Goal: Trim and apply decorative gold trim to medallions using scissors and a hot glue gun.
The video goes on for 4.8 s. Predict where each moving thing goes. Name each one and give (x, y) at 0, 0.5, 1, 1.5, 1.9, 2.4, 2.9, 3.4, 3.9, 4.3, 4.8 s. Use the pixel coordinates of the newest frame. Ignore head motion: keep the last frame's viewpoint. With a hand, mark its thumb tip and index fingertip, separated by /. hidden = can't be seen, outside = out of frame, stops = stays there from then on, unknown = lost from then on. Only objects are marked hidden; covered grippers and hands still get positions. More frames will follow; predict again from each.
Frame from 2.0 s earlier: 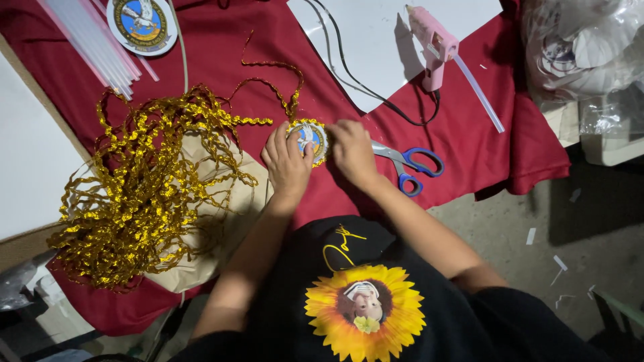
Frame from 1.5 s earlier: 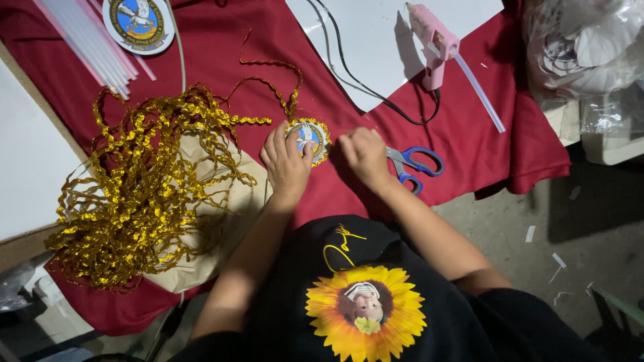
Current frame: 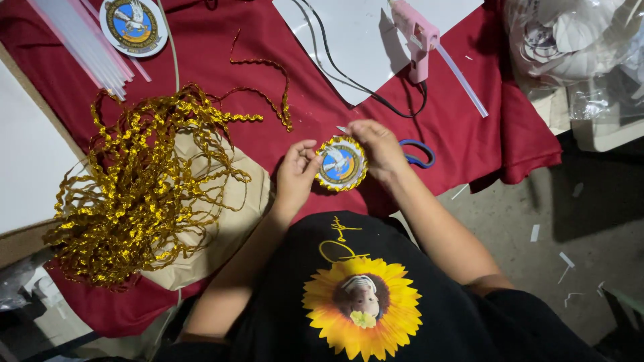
gold-trimmed eagle medallion: (340, 164) (324, 161) (317, 155) (302, 151) (315, 154) (329, 157) (332, 162) (325, 133) (338, 141) (340, 146) (343, 144)
blue-handled scissors: (406, 153) (406, 153) (406, 153) (401, 152) (494, 253) stops
left hand: (320, 159)/(314, 143) (303, 155)/(303, 145) (292, 152)/(292, 143) (278, 149)/(277, 141) (294, 150)/(293, 141) (308, 149)/(306, 138) (316, 143)/(318, 130) (337, 162)/(342, 157) (351, 177)/(355, 170) stops
right hand: (357, 126)/(354, 129) (414, 112)/(415, 116) (354, 160)/(346, 148) (396, 141)/(398, 127) (386, 137)/(391, 123) (352, 119)/(345, 123) (359, 143)/(354, 142) (379, 123)/(373, 131) (390, 162)/(389, 149) (394, 166)/(390, 161) (391, 156)/(387, 153)

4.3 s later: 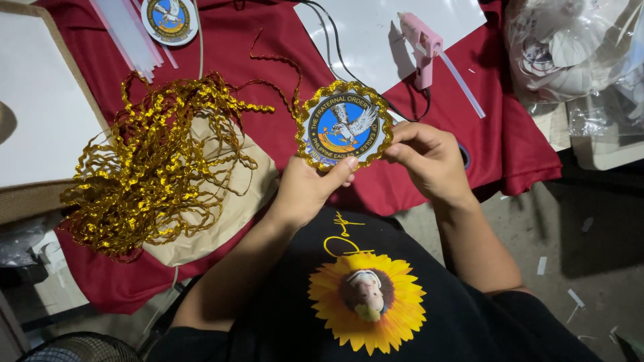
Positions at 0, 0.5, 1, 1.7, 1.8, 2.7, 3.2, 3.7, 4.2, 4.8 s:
gold-trimmed eagle medallion: (344, 127) (347, 128) (346, 127) (336, 122) (335, 120) (342, 131) (318, 122) (358, 167) (356, 155) (357, 165)
left hand: (351, 161)/(355, 157) (352, 159)/(357, 154) (353, 158)/(358, 150) (348, 149)/(351, 144) (347, 148)/(350, 145) (351, 152)/(354, 146) (330, 142)/(335, 138) (340, 163)/(346, 143) (325, 149)/(336, 136) (350, 154)/(352, 154)
right hand: (393, 149)/(389, 143) (391, 141)/(388, 138) (391, 140)/(389, 136) (406, 121)/(399, 136) (388, 133)/(381, 130) (380, 133)/(379, 132) (411, 114)/(421, 143) (405, 128)/(377, 140) (384, 149)/(378, 148) (376, 149)/(379, 146)

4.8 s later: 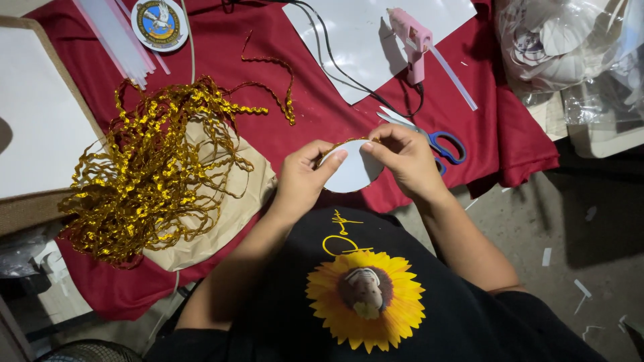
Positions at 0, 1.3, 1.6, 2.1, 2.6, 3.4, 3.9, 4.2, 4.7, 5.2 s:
gold-trimmed eagle medallion: (349, 166) (349, 141) (344, 141) (340, 144) (330, 140) (332, 141) (330, 139) (331, 140) (334, 141) (328, 141)
blue-handled scissors: (425, 136) (425, 136) (422, 141) (409, 168) (380, 158) (381, 157) (382, 155) (385, 158) (388, 159) (398, 140)
left hand: (341, 155)/(344, 154) (339, 174)/(312, 125) (347, 154)/(349, 140) (342, 159)/(346, 140) (333, 154)/(338, 138) (337, 154)/(342, 139) (334, 151)/(339, 135) (337, 152)/(342, 138) (338, 153)/(344, 141) (332, 153)/(336, 134)
right hand: (368, 148)/(370, 145) (388, 156)/(386, 160) (421, 154)/(430, 145) (422, 197)/(423, 179) (398, 237)/(363, 188) (394, 234)/(367, 189) (388, 229)/(377, 193) (393, 234)/(380, 190) (393, 231)/(382, 191) (386, 189)/(389, 180)

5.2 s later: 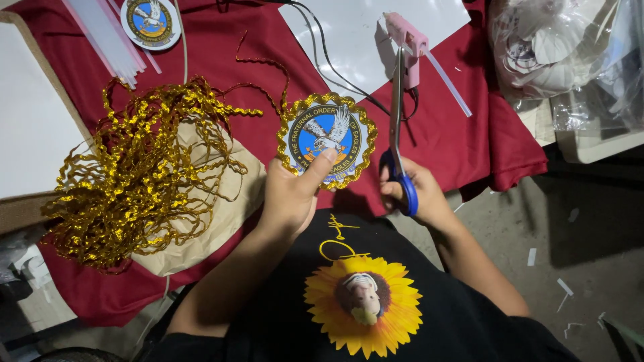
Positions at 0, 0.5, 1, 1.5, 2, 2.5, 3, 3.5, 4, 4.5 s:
gold-trimmed eagle medallion: (326, 141) (321, 138) (322, 139) (317, 137) (275, 115) (275, 125) (269, 128) stops
blue-handled scissors: (394, 141) (382, 165) (381, 161) (383, 152) (392, 144) (404, 146) (406, 145) (410, 142) (430, 146) (407, 146)
left hand: (329, 153)/(334, 135) (324, 150)/(329, 131) (327, 150)/(332, 134) (321, 149)/(324, 131) (282, 127)/(279, 113) (292, 144)/(270, 121) (343, 158)/(351, 119) (312, 95)/(322, 91) (383, 116)/(404, 102) (407, 157)/(405, 162)
right hand: (383, 190)/(385, 181) (388, 236)/(374, 193) (375, 229)/(376, 190) (368, 204)/(379, 189) (376, 190)/(410, 143) (409, 172)/(431, 135) (404, 209)/(385, 156) (452, 183)/(386, 172) (474, 185)/(403, 174) (455, 185)/(384, 177)

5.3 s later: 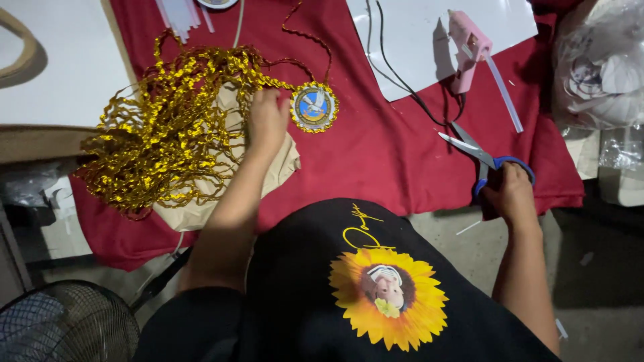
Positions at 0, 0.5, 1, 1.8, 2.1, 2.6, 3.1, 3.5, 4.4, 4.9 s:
gold-trimmed eagle medallion: (314, 107) (287, 64) (287, 65) (390, 99) (403, 103) (313, 24) (285, 12) (289, 5) (283, 20) (283, 20)
single strand of gold trim: (328, 52) (328, 52) (328, 47) (319, 38) (324, 47) (345, 150) (343, 184) stops
tangled bundle of gold trim: (170, 131) (170, 131) (170, 131) (170, 131) (170, 131) (170, 131) (169, 139) (164, 158) (164, 170) (164, 170)
plain white-edged eagle medallion: (217, 2) (217, 2) (217, 2) (217, 2) (217, 2) (217, 2) (217, 2) (217, 2) outside outside
left hand: (284, 98)/(278, 93) (268, 74)/(263, 74) (268, 77)/(265, 79) (346, 92)/(345, 91) (349, 110)/(343, 78) (350, 193)/(349, 183) (303, 107)/(295, 81) (280, 127)/(267, 115) outside outside
right hand: (486, 186)/(504, 161) (366, 158)/(374, 122) (329, 133)/(336, 96) (413, 107)/(414, 106) (426, 111)/(425, 110) (339, 29)/(338, 29) (308, 19)/(309, 17) (313, 23)/(324, 12) (326, 131)/(327, 105) (326, 130)/(327, 106)

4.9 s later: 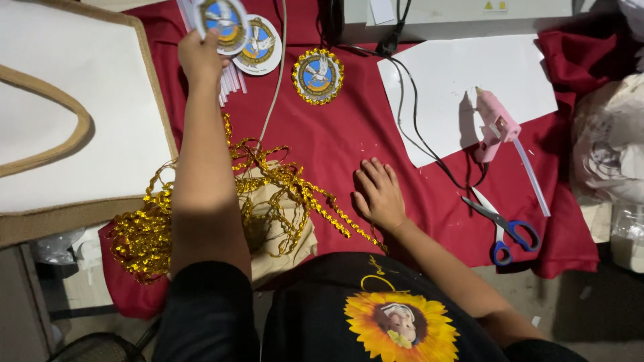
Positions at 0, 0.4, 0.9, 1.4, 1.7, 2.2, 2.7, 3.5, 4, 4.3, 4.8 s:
single strand of gold trim: (366, 236) (366, 236) (366, 236) (366, 236) (366, 236) (366, 236) (366, 236) (359, 236) (329, 239) (347, 213) (347, 206)
plain white-edged eagle medallion: (221, 23) (272, 73) (352, 162) (372, 181) (375, 191) (378, 211) (391, 207) (398, 225) (359, 195) (363, 200) (363, 200)
plain white-edged eagle medallion: hidden hidden hidden hidden hidden (358, 208) (315, 172) (262, 105) stops
left hand: (217, 32)/(218, 42) (262, 89)/(261, 89) (336, 172)/(336, 176) (359, 193)/(363, 187) (363, 199)/(370, 187) (334, 207)/(341, 199) (299, 171)/(300, 168) (352, 179)/(350, 177) (306, 200)/(309, 195) (349, 211)/(349, 209) (346, 196)/(349, 191)
right hand: (356, 193)/(359, 171) (359, 194)/(362, 172) (380, 184)/(379, 178) (364, 207)/(392, 160) (366, 220)/(384, 170) (364, 236)/(390, 193) (382, 233)/(409, 189) (387, 243)/(418, 206) (349, 220)/(379, 176) (377, 214)/(372, 197) (380, 188)/(374, 190)

